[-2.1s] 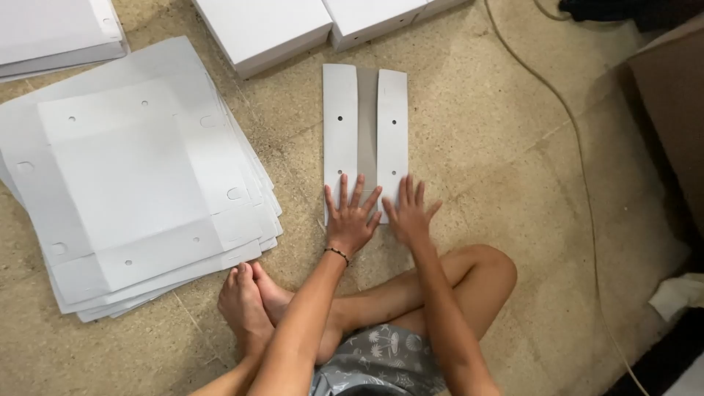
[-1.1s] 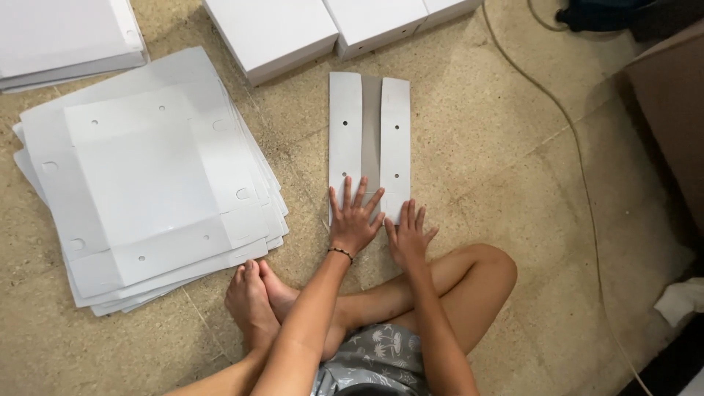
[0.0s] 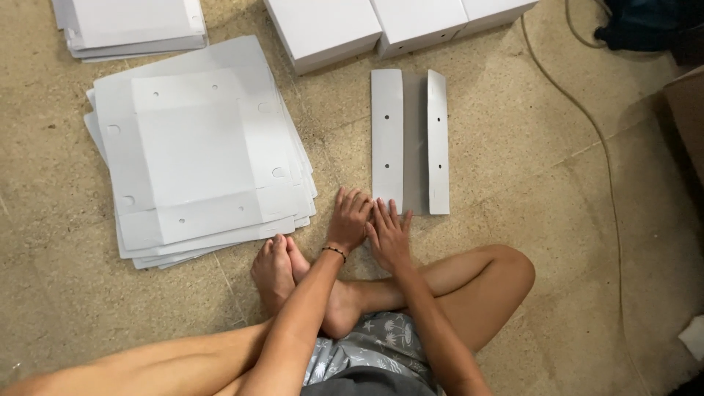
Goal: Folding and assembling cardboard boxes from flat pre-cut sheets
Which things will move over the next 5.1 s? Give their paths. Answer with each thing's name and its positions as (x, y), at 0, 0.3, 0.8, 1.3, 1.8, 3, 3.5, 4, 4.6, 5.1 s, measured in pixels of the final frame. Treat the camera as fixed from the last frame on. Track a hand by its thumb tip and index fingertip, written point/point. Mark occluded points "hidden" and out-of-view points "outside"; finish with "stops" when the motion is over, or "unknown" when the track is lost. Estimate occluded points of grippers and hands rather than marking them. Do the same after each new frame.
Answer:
white and grey cardboard box blank: (409, 142) (409, 139) (404, 132) (401, 132) (404, 130) stops
left hand: (376, 212)/(371, 203) (378, 212)/(373, 203) (381, 207)/(376, 197) (381, 209)/(376, 193) (379, 206)/(378, 186) (379, 205)/(379, 186) (379, 207)/(375, 190) (381, 203)/(379, 186) stops
right hand: (366, 225)/(374, 204) (374, 215)/(375, 193) (371, 191)/(372, 171) (358, 172)/(367, 150) (338, 90)/(359, 72) (340, 75)/(359, 64) (364, 188)/(374, 170) (352, 89)/(370, 77) (357, 176)/(368, 155) (348, 95)/(364, 81)

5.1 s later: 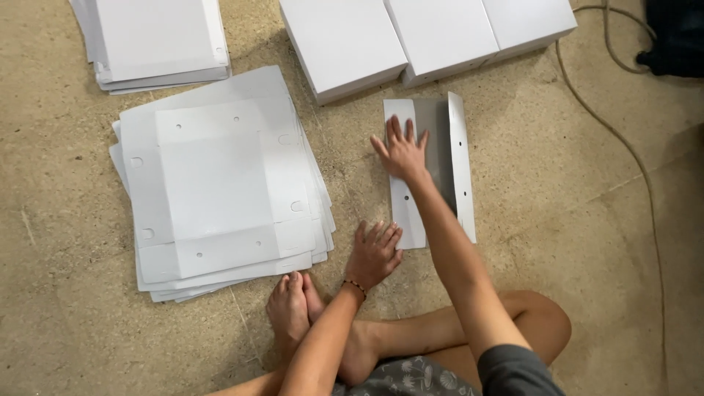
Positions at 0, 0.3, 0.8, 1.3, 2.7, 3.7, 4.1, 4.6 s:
white and grey cardboard box blank: (430, 173) (430, 170) (434, 175) (430, 186) (440, 194) (425, 204) (421, 211) (412, 209)
left hand: (401, 248)/(400, 230) (401, 248)/(399, 228) (402, 252)/(402, 232) (394, 243)/(387, 227) (374, 215)/(337, 194) (399, 231)/(408, 211) (397, 232)/(408, 214) (449, 272)/(445, 236)
right hand: (370, 138)/(387, 121) (366, 130)/(384, 113) (397, 263)/(405, 240) (476, 256)/(505, 234) (441, 270)/(443, 268) (482, 256)/(494, 255) (477, 261)/(482, 256) (450, 263)/(441, 252)

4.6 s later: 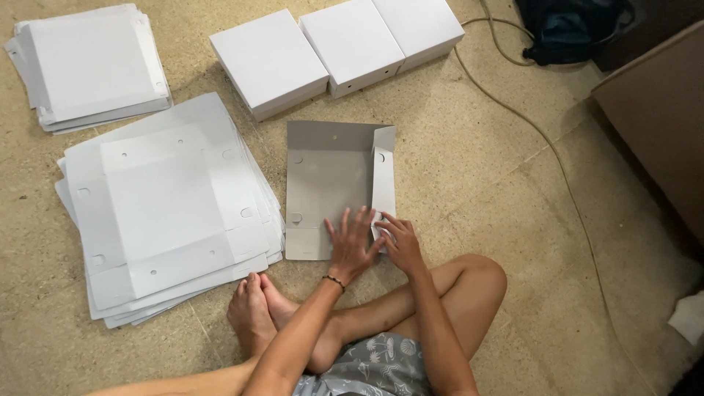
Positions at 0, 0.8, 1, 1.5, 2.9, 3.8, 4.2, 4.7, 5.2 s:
right hand: (383, 232)/(374, 225) (365, 157)/(377, 140) (365, 158)/(378, 140) (369, 143)/(388, 130) (374, 148)/(391, 133) (376, 170)/(393, 155) (379, 222)/(394, 203) (378, 172)/(394, 162) (379, 237)/(394, 222)

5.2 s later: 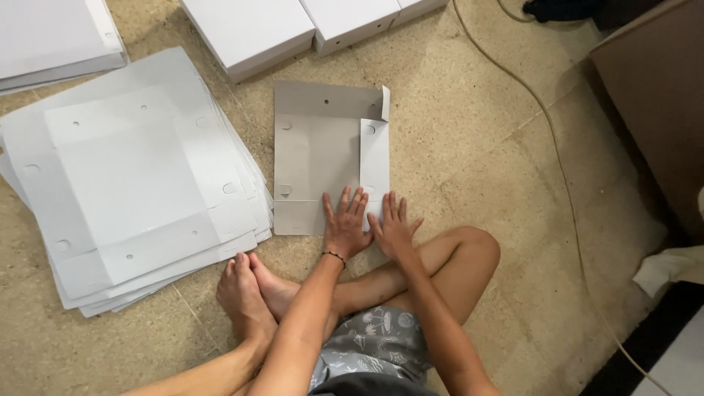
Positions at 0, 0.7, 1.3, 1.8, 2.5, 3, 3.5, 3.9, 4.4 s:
white and grey cardboard box blank: (331, 160) (327, 162) (324, 160) (326, 157) (328, 160) (334, 163) (348, 160) (349, 158) (343, 152)
left hand: (372, 225)/(366, 195) (375, 222)/(364, 193) (372, 221)/(363, 191) (371, 221)/(363, 189) (338, 195)/(331, 176) (310, 188)/(283, 181) (336, 200)/(337, 182) (339, 211)/(339, 195) (331, 210)/(332, 191)
right hand: (371, 213)/(387, 197) (363, 142)/(384, 128) (363, 231)/(383, 212) (366, 235)/(388, 218) (367, 236)/(380, 213) (365, 231)/(388, 213) (363, 231)/(384, 215) (318, 191)/(316, 172) (267, 134)/(274, 105)

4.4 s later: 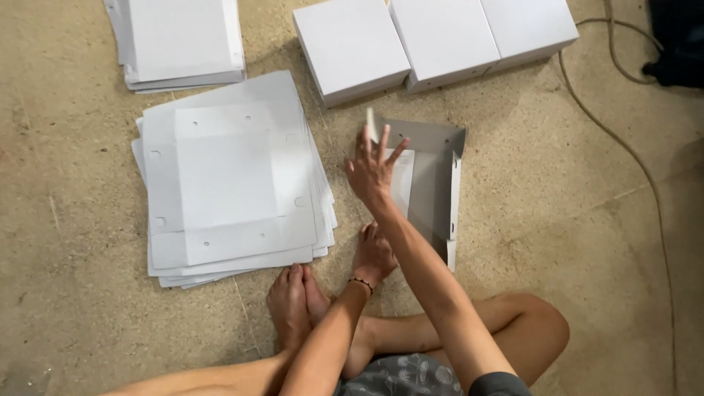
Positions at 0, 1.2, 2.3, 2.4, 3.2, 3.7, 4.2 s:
right hand: (347, 160)/(361, 134) (366, 136)/(388, 120) (371, 183)/(387, 162) (370, 191)/(386, 171) (369, 173)/(386, 156) (364, 186)/(381, 169) (361, 221)/(379, 204)

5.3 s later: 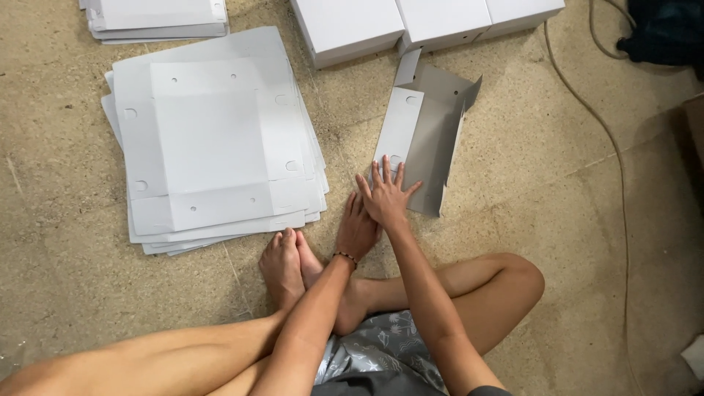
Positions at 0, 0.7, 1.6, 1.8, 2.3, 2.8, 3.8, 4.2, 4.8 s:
white and grey cardboard box blank: (421, 134) (420, 127) (423, 129) (423, 131) (437, 152) (442, 154) (455, 156) (447, 159) (434, 149)
left hand: (383, 216)/(381, 196) (384, 217)/(379, 198) (383, 219)/(378, 202) (384, 220)/(376, 208) (382, 218)/(379, 205) (387, 196)/(372, 173) (381, 207)/(389, 190) (394, 206)/(391, 200) (386, 198)/(376, 194)
right hand: (359, 178)/(375, 165) (356, 191)/(371, 178) (357, 194)/(369, 187) (360, 194)/(370, 189) (379, 199)/(368, 198) (435, 211)/(447, 196) (436, 243)/(440, 208) (444, 237)/(437, 210) (446, 212)/(441, 205)

